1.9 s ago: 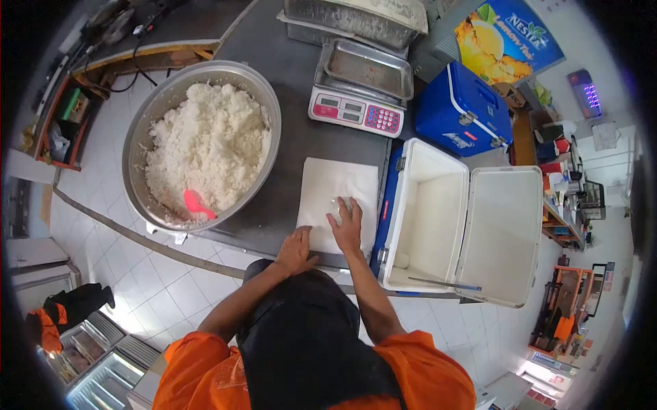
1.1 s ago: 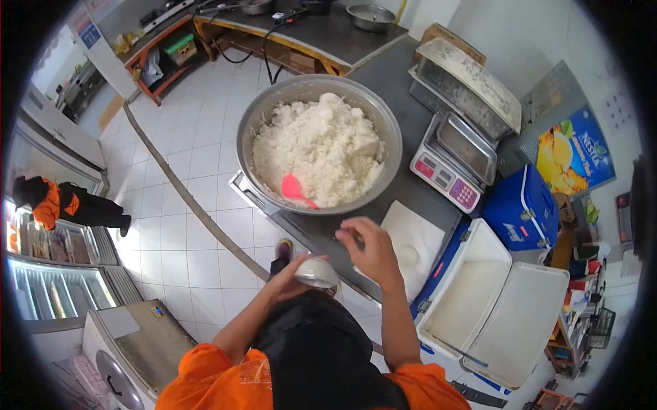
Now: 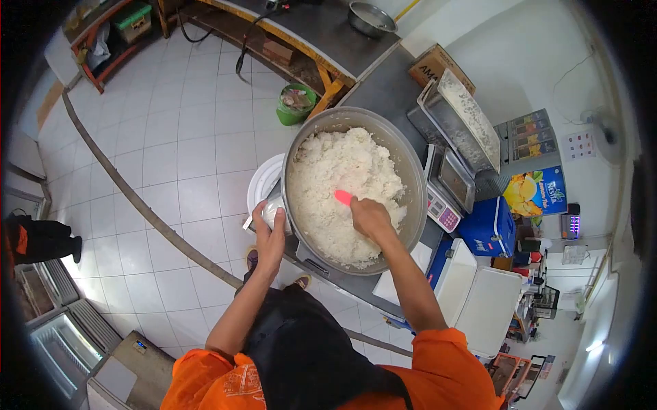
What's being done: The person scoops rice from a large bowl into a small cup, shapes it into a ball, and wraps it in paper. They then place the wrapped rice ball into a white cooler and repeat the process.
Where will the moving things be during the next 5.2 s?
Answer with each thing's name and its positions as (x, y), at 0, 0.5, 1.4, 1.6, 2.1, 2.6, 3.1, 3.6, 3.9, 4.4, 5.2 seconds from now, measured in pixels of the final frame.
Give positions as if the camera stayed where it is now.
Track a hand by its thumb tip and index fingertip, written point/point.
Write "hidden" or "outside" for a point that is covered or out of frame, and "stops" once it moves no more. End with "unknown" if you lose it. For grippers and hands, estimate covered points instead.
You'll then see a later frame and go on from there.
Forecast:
small metal cup: (273, 214) (277, 208) (332, 199) (335, 193) (326, 182) (319, 194) (335, 202) (341, 203) (338, 209) (358, 248) (381, 264)
pink rice paddle: (346, 199) (341, 215) (364, 184) (345, 197) (336, 234) (365, 218) (345, 201) (352, 206) (352, 203) (350, 218) (347, 241)
molded rice ball: hidden hidden hidden hidden (327, 181) (321, 192) (329, 200) (335, 206) (338, 210) (359, 248) (382, 264)
left hand: (282, 210)/(265, 202) (292, 207)/(269, 194) (321, 186)/(325, 181) (334, 175)/(345, 178) (327, 166)/(340, 164) (317, 185)/(328, 176) (335, 182)/(349, 186) (338, 185)/(354, 188) (339, 185)/(353, 187) (359, 226)/(378, 230) (394, 302)/(386, 296)
right hand: (357, 209)/(359, 207) (360, 220)/(357, 216) (373, 201)/(369, 195) (362, 220)/(362, 201) (363, 235)/(356, 226) (393, 224)/(381, 225) (372, 227)/(371, 208) (380, 218)/(373, 220) (386, 215)/(379, 216) (367, 276)/(416, 235) (409, 292)/(418, 283)

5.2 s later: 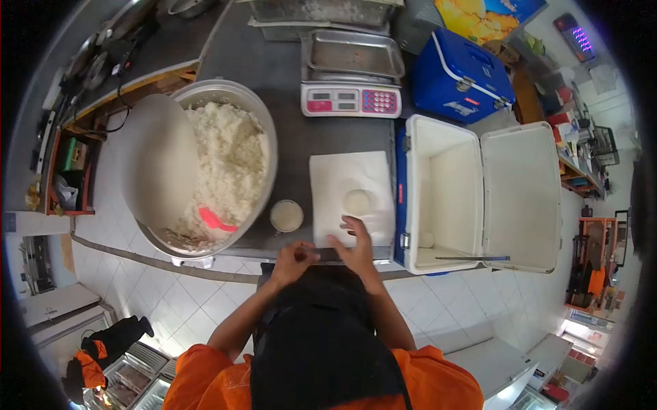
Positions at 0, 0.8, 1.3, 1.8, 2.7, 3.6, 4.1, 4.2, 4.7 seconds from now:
left hand: (318, 258)/(313, 252) (355, 242)/(342, 224) (349, 231)/(349, 225) (345, 231)/(347, 217) (363, 222)/(362, 210) (363, 222)/(362, 209) (360, 222)/(361, 208) stops
right hand: (328, 237)/(344, 219) (374, 224)/(375, 224) (375, 220)/(375, 222) (374, 225)/(379, 223) (370, 182)/(369, 178) (361, 181)/(361, 169) (364, 168)/(363, 165) (364, 168)/(364, 166) (370, 190)/(368, 185)

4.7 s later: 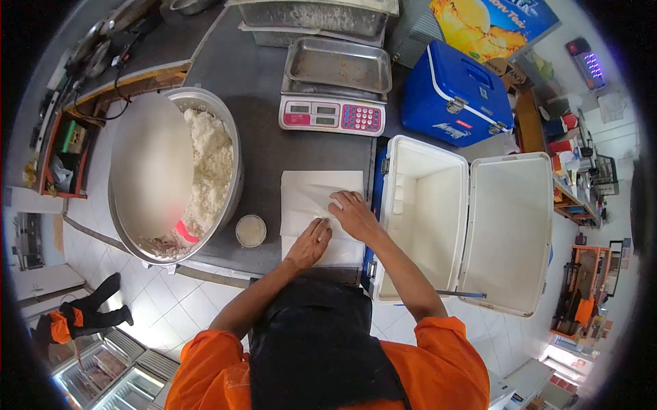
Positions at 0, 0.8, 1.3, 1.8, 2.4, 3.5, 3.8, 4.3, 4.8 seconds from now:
white wrapping paper sheet: (321, 213) (322, 231) (325, 225) (328, 221) (323, 225) (423, 236) (406, 246) (404, 248) hidden
molded rice ball: hidden hidden (325, 226) (328, 222) (323, 225) (424, 236) (407, 246) (404, 247) hidden
left hand: (323, 241)/(328, 230) (299, 243)/(306, 233) (307, 238)/(309, 230) (311, 219)/(313, 209) (314, 241)/(309, 217) (408, 235)/(400, 227) (337, 276)/(336, 270) (313, 297)/(314, 290) (268, 229)/(232, 235)
right hand: (337, 214)/(335, 208) (333, 245)/(332, 238) (343, 238)/(343, 230) (346, 217)/(346, 210) (315, 237)/(335, 219) (422, 244)/(424, 224) (408, 246)/(404, 234) (406, 241)/(404, 235) (401, 223)/(400, 215)

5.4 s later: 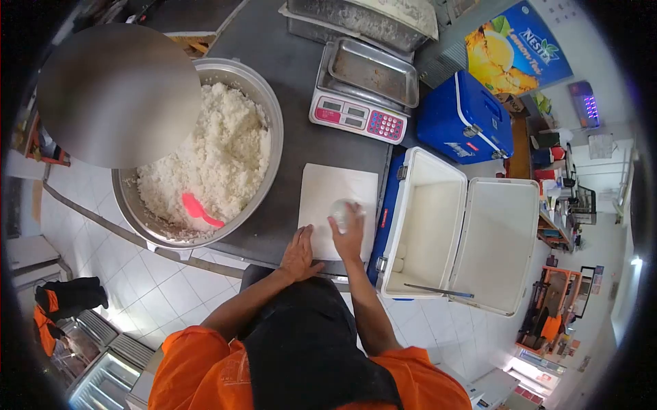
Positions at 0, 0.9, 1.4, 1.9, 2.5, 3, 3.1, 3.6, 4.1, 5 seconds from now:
small metal cup: (343, 213) (275, 293) (168, 281) (123, 220) stops
pink rice paddle: (199, 210) (199, 210) (185, 208) (188, 101) (165, 173) (190, 200) (178, 191) (181, 203) (202, 194) (202, 207)
molded rice ball: (299, 214) (341, 210) stops
left hand: (323, 262)/(308, 226) (271, 282)/(279, 267) (147, 282)/(163, 267) (118, 218)/(119, 211) (124, 217)/(124, 208) stops
right hand: (334, 219)/(351, 203) (271, 288)/(269, 259) (187, 206)/(191, 205) (190, 105)/(196, 102) (166, 186)/(170, 175) (189, 202)/(195, 201) (177, 193)/(182, 193) (179, 192)/(183, 188) (200, 197)/(205, 197) (199, 206)/(206, 205)

